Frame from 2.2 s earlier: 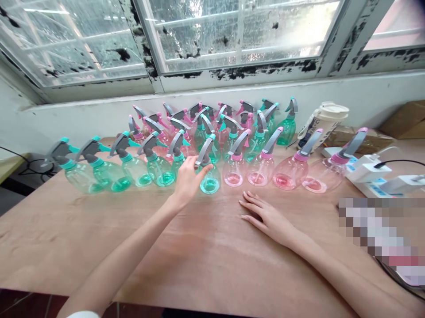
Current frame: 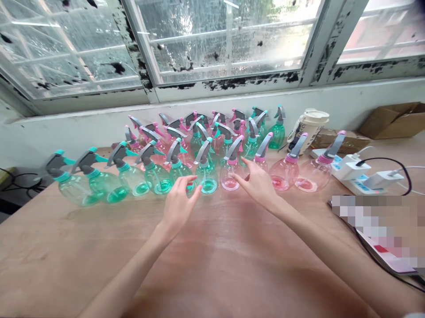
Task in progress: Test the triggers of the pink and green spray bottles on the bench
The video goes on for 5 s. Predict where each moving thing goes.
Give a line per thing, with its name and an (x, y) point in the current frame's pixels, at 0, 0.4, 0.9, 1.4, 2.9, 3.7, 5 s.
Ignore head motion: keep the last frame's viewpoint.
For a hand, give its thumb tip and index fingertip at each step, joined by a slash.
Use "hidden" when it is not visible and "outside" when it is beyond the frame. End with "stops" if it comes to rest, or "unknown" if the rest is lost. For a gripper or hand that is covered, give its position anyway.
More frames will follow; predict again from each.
pink spray bottle: (230, 169) (232, 173) (220, 217) (221, 210) (220, 203) (220, 203) (217, 204)
left hand: (200, 186)/(197, 179) (200, 216)/(203, 210) (235, 217)/(225, 175) (226, 201)/(233, 183) (230, 195)/(234, 178) (229, 194)/(232, 183) (226, 199)/(230, 180)
right hand: (232, 172)/(239, 158) (223, 176)/(234, 167) (244, 229)/(242, 202) (246, 212)/(239, 203) stops

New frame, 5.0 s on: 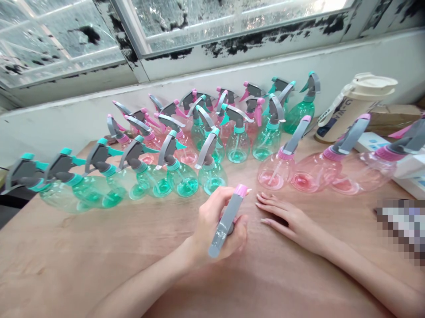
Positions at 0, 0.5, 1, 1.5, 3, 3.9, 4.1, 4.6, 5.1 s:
pink spray bottle: (229, 228) (229, 229) (230, 227) (229, 227) (231, 227) (229, 228) (235, 219) (244, 168) (245, 165)
left hand: (241, 219)/(247, 193) (241, 214)/(246, 215) (243, 217)/(249, 196) (242, 215)/(248, 195) (243, 216)/(249, 195) (239, 225)/(251, 196) (242, 202)/(252, 185) (256, 149)/(256, 136) (261, 150)/(245, 127)
right hand: (266, 221)/(255, 205) (266, 221)/(255, 205) (266, 221)/(255, 205) (266, 220)/(255, 205) (267, 221)/(255, 204) (266, 221)/(254, 205) (265, 220)/(254, 205) (273, 209)/(266, 201) (298, 182)/(301, 174)

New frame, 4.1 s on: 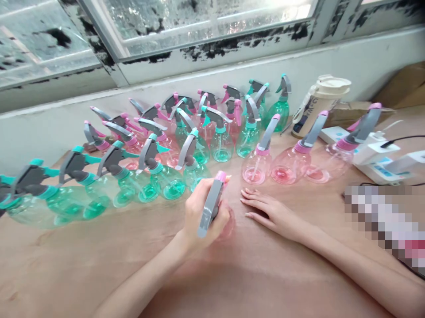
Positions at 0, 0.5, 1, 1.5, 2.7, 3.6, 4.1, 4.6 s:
pink spray bottle: (219, 217) (227, 168) (228, 164) stops
pink spray bottle: (258, 160) (258, 160) (258, 160) (257, 160) (210, 245) (215, 212) (214, 213) (212, 214)
left hand: (222, 200)/(230, 183) (235, 148)/(235, 137) (239, 149)/(223, 129) (211, 216)/(211, 198) (219, 225)/(226, 227) (223, 196)/(228, 188) (222, 196)/(227, 193) (222, 198)/(226, 188)
right hand: (249, 215)/(238, 202) (255, 204)/(249, 197) (274, 177)/(277, 169) (250, 164)/(267, 146) (254, 223)/(250, 200) (253, 215)/(244, 197) stops

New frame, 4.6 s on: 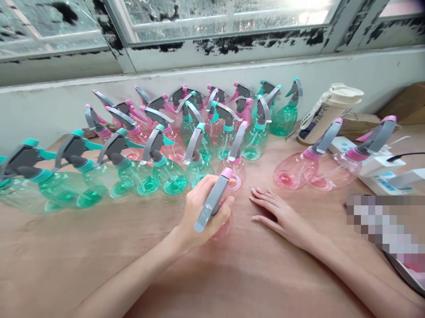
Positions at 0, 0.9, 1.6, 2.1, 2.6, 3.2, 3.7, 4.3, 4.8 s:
left hand: (230, 197)/(234, 188) (228, 198)/(230, 200) (231, 202)/(236, 190) (230, 201)/(235, 191) (230, 201)/(235, 191) (235, 202)/(234, 193) (232, 201)/(235, 192) (230, 200)/(234, 194) (243, 207)/(237, 191)

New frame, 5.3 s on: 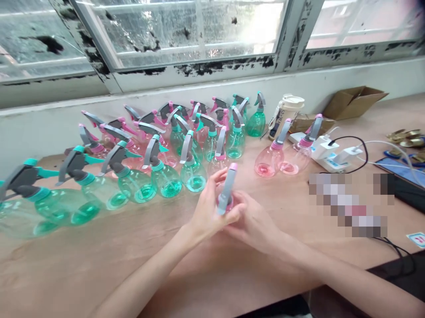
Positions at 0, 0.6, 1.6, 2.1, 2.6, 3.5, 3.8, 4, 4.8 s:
pink spray bottle: (229, 201) (250, 166) (245, 160) stops
pink spray bottle: (270, 157) (270, 157) (272, 154) (269, 186) (210, 229) (209, 206) stops
left hand: (243, 206)/(232, 175) (242, 217)/(242, 206) (240, 214)/(239, 205) (244, 215)/(241, 201) (221, 208)/(221, 194) (217, 191)/(219, 190) (214, 192)/(218, 179) (213, 192)/(217, 182) (212, 196)/(217, 192)

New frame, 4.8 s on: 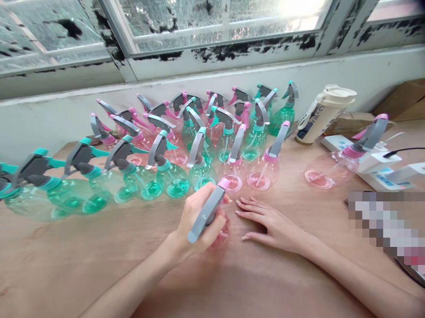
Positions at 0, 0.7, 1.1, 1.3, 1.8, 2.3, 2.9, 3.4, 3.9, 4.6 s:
left hand: (220, 211)/(227, 207) (221, 202)/(224, 197) (223, 204)/(226, 199) (222, 204)/(225, 200) (225, 208)/(228, 212) (226, 209)/(231, 200) (226, 208)/(229, 200) (233, 207)/(228, 212) (227, 207)/(231, 195) (226, 207)/(232, 197)

